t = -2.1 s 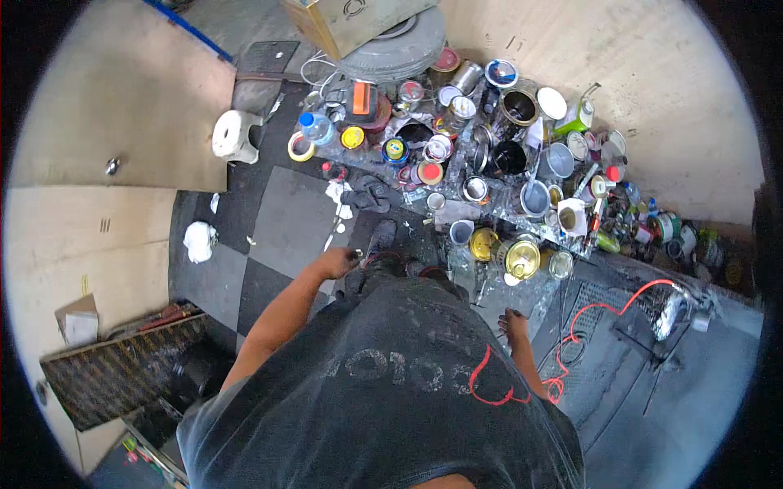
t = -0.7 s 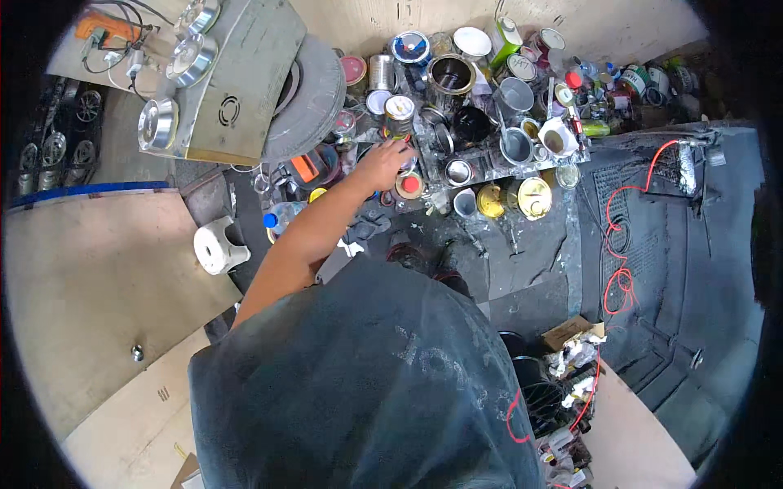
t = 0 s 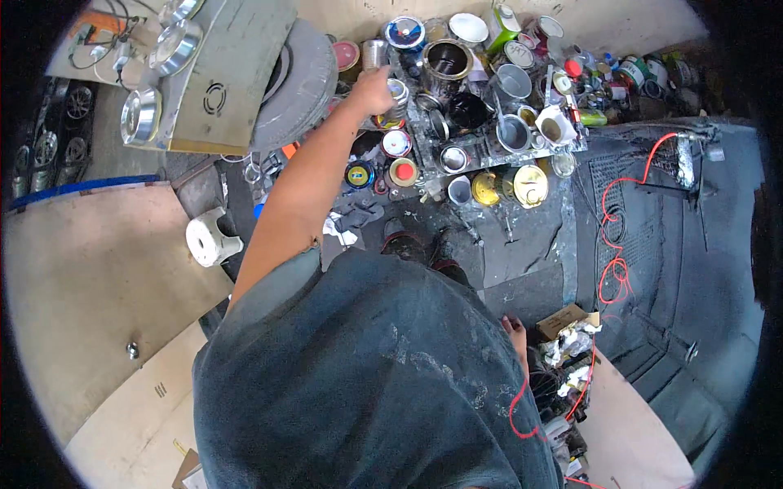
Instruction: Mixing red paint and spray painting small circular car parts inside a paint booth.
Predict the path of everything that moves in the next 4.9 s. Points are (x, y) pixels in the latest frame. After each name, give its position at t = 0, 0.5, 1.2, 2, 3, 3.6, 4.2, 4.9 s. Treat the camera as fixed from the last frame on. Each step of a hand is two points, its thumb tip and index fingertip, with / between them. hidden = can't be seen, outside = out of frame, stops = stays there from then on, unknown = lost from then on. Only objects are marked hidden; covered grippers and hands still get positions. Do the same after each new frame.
small blue can of red paint: (398, 148) (398, 148) (398, 148) (398, 144) (464, 277) (502, 295) (578, 349) (624, 358)
cup-shaped can cover with white top: (396, 143) (396, 143) (396, 143) (393, 139) (454, 272) (478, 299) (577, 339) (635, 331)
left hand: (394, 101)/(387, 67) (387, 104)/(390, 73) (383, 150)/(405, 139) (379, 151)/(404, 125) (440, 279)/(467, 256) (484, 316)/(494, 288) (575, 357)/(588, 325) (626, 345)/(644, 324)
right hand: (504, 317)/(503, 316) (495, 332)/(494, 332) (495, 328)/(493, 328) (491, 315)/(490, 313) (455, 288)/(470, 251) (488, 308)/(516, 283) (569, 355)/(590, 342) (618, 361)/(628, 359)

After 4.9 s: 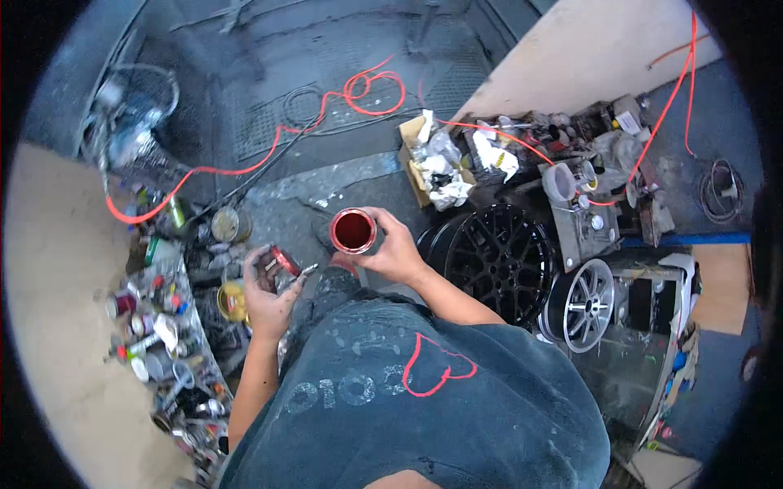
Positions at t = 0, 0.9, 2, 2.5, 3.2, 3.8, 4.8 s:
small blue can of red paint: (355, 232) (367, 108) (376, 88) (372, 60) (360, 97) (356, 184) (365, 150)
cup-shaped can cover with white top: (276, 268) (359, 97) (361, 85) (357, 53) (345, 92) (347, 188) (350, 149)
translucent plastic bag: (438, 153) (438, 153) (438, 153) (438, 153) (438, 153) (438, 161) (522, 132)
left hand: (301, 281)/(266, 248) (359, 118)/(362, 83) (367, 100)/(356, 76) (359, 70)/(357, 55) (344, 109)/(343, 90) (355, 202)/(346, 184) (353, 164)/(347, 146)
right hand: (352, 256)/(359, 214) (361, 129)/(360, 100) (455, 181)/(454, 187) (458, 183)/(456, 187) (463, 188)/(464, 193) (442, 160)/(448, 159) (537, 124)/(536, 119)

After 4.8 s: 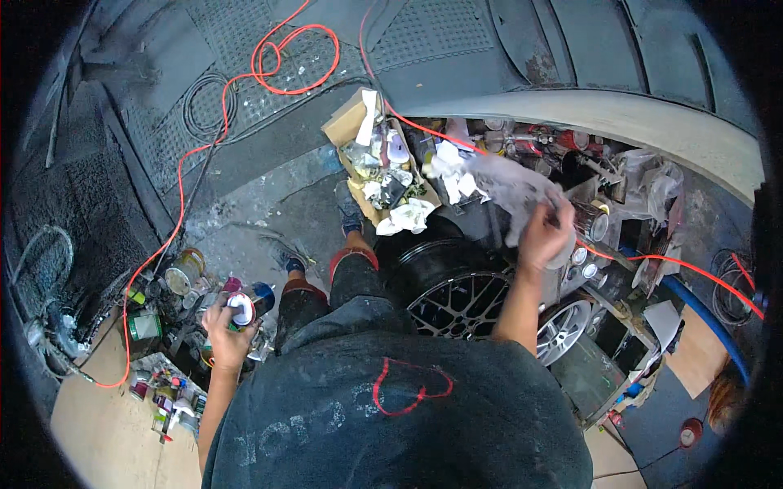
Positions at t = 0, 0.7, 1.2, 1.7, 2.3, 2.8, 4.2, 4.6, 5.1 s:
small blue can of red paint: (258, 298) (263, 298) (254, 300) (252, 302) (247, 307) (236, 308) (134, 383) (83, 365) (46, 349)
cup-shaped can cover with white top: (240, 309) (245, 310) (236, 311) (235, 314) (229, 322) (222, 329) (136, 386) (88, 371) (47, 357)
translucent plastic bag: (514, 189) (464, 192) (482, 189) (486, 192) (540, 160) (506, 145) hidden hidden hidden
left hand: (252, 327)/(235, 312) (257, 327)/(241, 311) (248, 328)/(232, 314) (249, 331)/(231, 317) (247, 336)/(226, 326) (244, 335)/(218, 328) (147, 385)/(138, 391) (91, 367)/(89, 376) (51, 355)/(47, 363)
right hand: (542, 204)/(543, 195) (477, 212)/(468, 214) (497, 173)/(487, 164) (495, 153)/(484, 151) (529, 143)/(526, 147) (553, 150)/(560, 152) unknown

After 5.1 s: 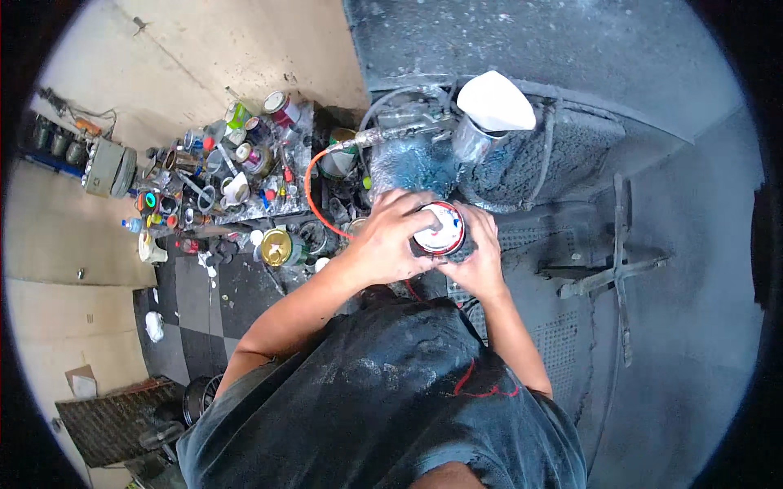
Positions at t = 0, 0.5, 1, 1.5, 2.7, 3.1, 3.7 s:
small blue can of red paint: (445, 240) (460, 238) (446, 240) (518, 183) (546, 86) (570, 99) (404, 255)
cup-shaped can cover with white top: (438, 229) (448, 228) (432, 234) (374, 226) (390, 222) (393, 217) (383, 251)
left hand: (432, 259)/(432, 224) (444, 254)/(448, 204) (431, 255)/(425, 210) (387, 248)/(366, 209) (400, 243)/(380, 206) (405, 240)/(386, 200) (388, 278)/(381, 228)
right hand: (431, 262)/(457, 207) (451, 256)/(471, 213) (439, 260)/(456, 220) (507, 205)/(540, 169) (554, 108)/(562, 63) (567, 105)/(575, 91) (400, 272)/(391, 232)

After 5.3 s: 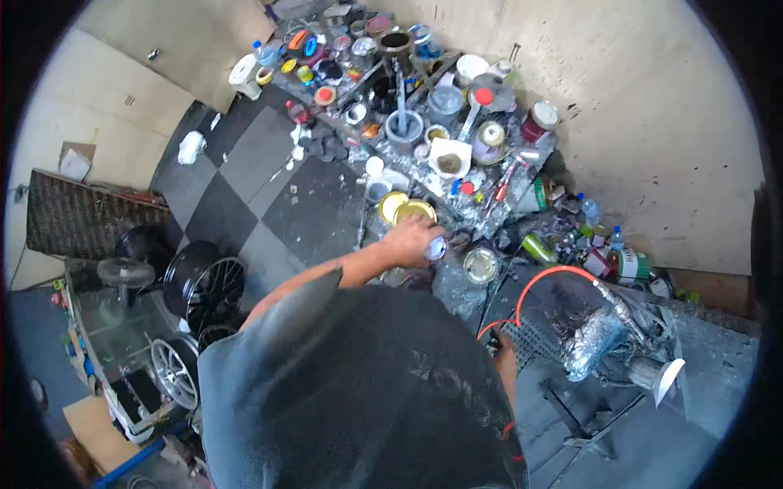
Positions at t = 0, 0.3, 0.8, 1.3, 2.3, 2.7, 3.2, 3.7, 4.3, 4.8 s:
small blue can of red paint: (434, 254) (378, 271) (313, 292) (319, 120) (342, 79) stops
cup-shaped can cover with white top: (436, 248) (377, 266) (309, 286) (317, 114) (342, 72) stops
small dark bottle: hidden hidden hidden hidden (425, 157) (425, 157) (422, 163) (415, 228) (481, 317) (620, 409)
small bottle cap: hidden hidden hidden hidden (426, 155) (426, 155) (425, 158) (422, 225) (491, 303) (506, 345)
left hand: (426, 262)/(440, 235) (378, 279)/(375, 253) (316, 296)/(302, 274) (321, 131)/(313, 105) (346, 86)/(339, 67) (363, 103)/(362, 96) (430, 178)/(416, 155) (411, 243)/(425, 221) (473, 313)/(493, 311) (492, 345)/(510, 337)
right hand: (479, 346)/(495, 327) (478, 354)/(486, 335) (485, 350)/(496, 334) (459, 331)/(470, 321) (413, 347)/(427, 347) (409, 352)/(423, 351) (401, 349)/(415, 347) (405, 314)/(425, 309) (459, 320)/(489, 311) (606, 405)/(629, 411)

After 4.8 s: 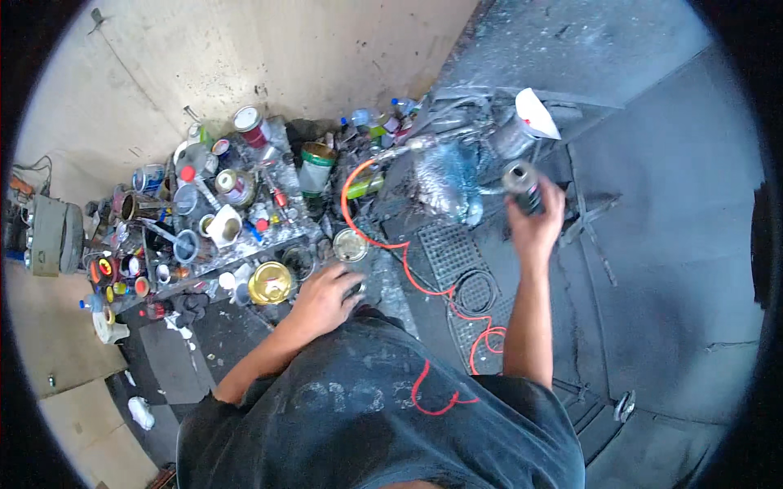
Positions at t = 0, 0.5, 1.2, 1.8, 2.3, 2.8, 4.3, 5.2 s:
white paper cone strainer: (535, 115) (535, 115) (535, 115) (535, 115) (535, 115) (535, 115) (560, 153) (313, 308)
small dark bottle: (524, 188) (579, 127) (538, 139) (272, 297) (225, 297) (217, 250) stops
small bottle cap: (352, 289) (349, 306) (324, 299) (246, 304) (220, 294) (215, 247) stops
metal spray gun with cup: (494, 132) (494, 132) (494, 132) (494, 132) (494, 132) (494, 132) (509, 184) (306, 339)
orange-red air hose: (405, 247) (405, 247) (405, 247) (405, 247) (405, 247) (405, 247) (439, 305) (417, 335)
left hand: (358, 297)/(360, 276) (360, 310)/(357, 290) (353, 298)/(343, 275) (278, 305)/(270, 286) (254, 307)/(241, 281) (239, 252)/(222, 246) (305, 298)/(304, 292) (303, 319)/(299, 316)
right hand: (513, 202)/(536, 177) (581, 141)/(592, 118) (526, 157)/(534, 131) (303, 303)/(291, 273) (265, 313)/(262, 281) (364, 354)/(384, 335) (485, 185)/(493, 174) (304, 352)/(316, 335)

